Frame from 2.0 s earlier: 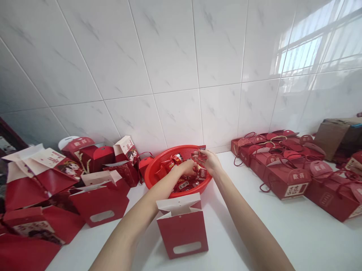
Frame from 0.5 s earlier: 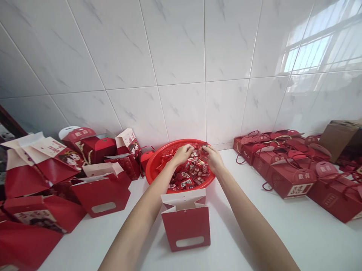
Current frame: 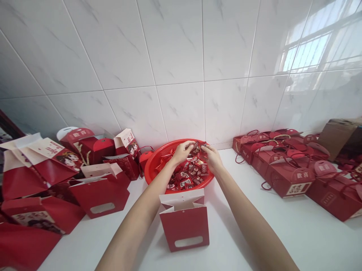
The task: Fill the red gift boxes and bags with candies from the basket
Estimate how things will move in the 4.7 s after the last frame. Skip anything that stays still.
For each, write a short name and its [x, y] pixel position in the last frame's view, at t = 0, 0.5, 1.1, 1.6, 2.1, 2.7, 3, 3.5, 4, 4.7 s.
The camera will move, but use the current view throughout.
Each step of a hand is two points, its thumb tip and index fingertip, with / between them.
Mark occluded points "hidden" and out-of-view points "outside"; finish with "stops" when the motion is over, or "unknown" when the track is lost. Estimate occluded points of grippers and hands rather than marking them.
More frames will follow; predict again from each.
left hand: [193, 146]/[197, 144] [199, 147]/[199, 149] [190, 173]/[194, 166] [186, 180]/[191, 175] [191, 171]/[191, 168] [188, 153]/[189, 155] [189, 150]/[189, 155] [188, 166]/[195, 164] [193, 172]/[197, 168] [193, 161]/[196, 161]

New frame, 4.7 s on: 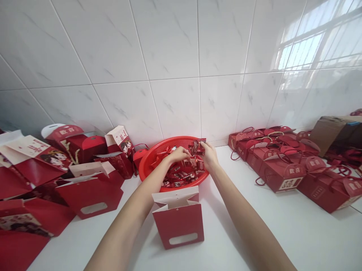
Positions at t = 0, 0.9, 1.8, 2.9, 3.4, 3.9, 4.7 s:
left hand: [188, 159]/[191, 159] [192, 147]/[192, 140] [185, 186]/[186, 179] unknown

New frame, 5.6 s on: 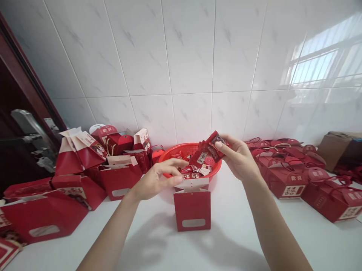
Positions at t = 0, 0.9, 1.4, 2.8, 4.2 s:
red gift bag with window: [192, 207] [196, 205] [196, 205] [193, 197] [202, 191]
bunch of red wrapped candies: [207, 151] [191, 171] [191, 172] hidden hidden
left hand: [186, 177]/[184, 185] [193, 193]/[192, 185] [193, 193]/[194, 182] [189, 176]/[193, 175] [187, 175]/[185, 166]
right hand: [215, 142]/[212, 140] [193, 173]/[189, 173] [193, 173]/[192, 181] [203, 177]/[197, 161] [203, 158]/[207, 168]

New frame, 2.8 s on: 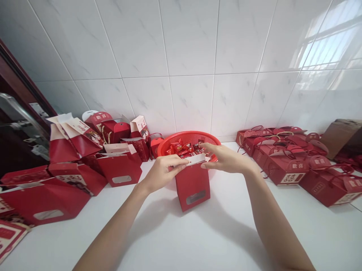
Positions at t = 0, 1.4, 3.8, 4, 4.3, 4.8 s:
red gift bag with window: [192, 184] [202, 179] [317, 183] stops
red gift box with rope handles: hidden hidden hidden [128, 213] [199, 189] [202, 190]
left hand: [188, 164]/[192, 163] [186, 163]/[184, 154] unknown
right hand: [202, 165]/[197, 149] [202, 146]/[207, 155] [258, 184]/[258, 185] [248, 185]/[247, 188] [227, 190]/[219, 181] [219, 177]/[214, 180]

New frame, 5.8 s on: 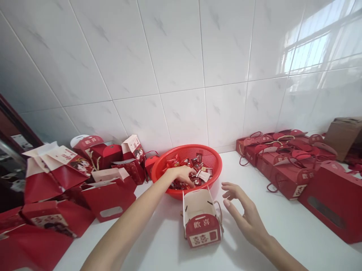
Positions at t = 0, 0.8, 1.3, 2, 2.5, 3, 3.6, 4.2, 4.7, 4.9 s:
bunch of red and gold wrapped candies: hidden hidden hidden hidden hidden hidden [192, 156] [199, 156] stops
left hand: [193, 188]/[197, 179] [188, 177]/[188, 175] [183, 193]/[180, 187] [182, 194]/[186, 187] [182, 168]/[188, 166] [182, 166]/[190, 160] [179, 170]/[185, 167] [183, 170]/[184, 174] [185, 172]/[185, 174] [185, 160]/[185, 167]
right hand: [227, 199]/[222, 190] [225, 203]/[221, 200] [225, 204]/[219, 201] [227, 204]/[221, 203] [228, 203]/[222, 204] [197, 166]/[194, 164] [193, 157]/[195, 157] [199, 152]/[199, 153] stops

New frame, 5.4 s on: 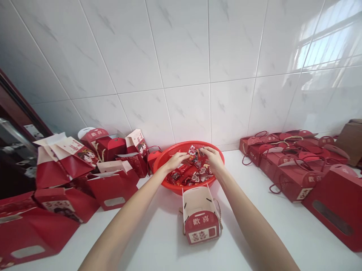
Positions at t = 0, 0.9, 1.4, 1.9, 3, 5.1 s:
bunch of red and gold wrapped candies: [199, 154] [201, 155] [208, 150] [211, 149] [211, 149] hidden
left hand: [191, 155]/[192, 161] [180, 155]/[186, 152] [190, 155]/[192, 154] [211, 167]/[210, 164] [206, 177]/[203, 173] [203, 159]/[196, 163]
right hand: [200, 149]/[200, 151] [200, 149]/[202, 151] [209, 143]/[211, 148] [215, 143]/[217, 150] [214, 143]/[217, 150] unknown

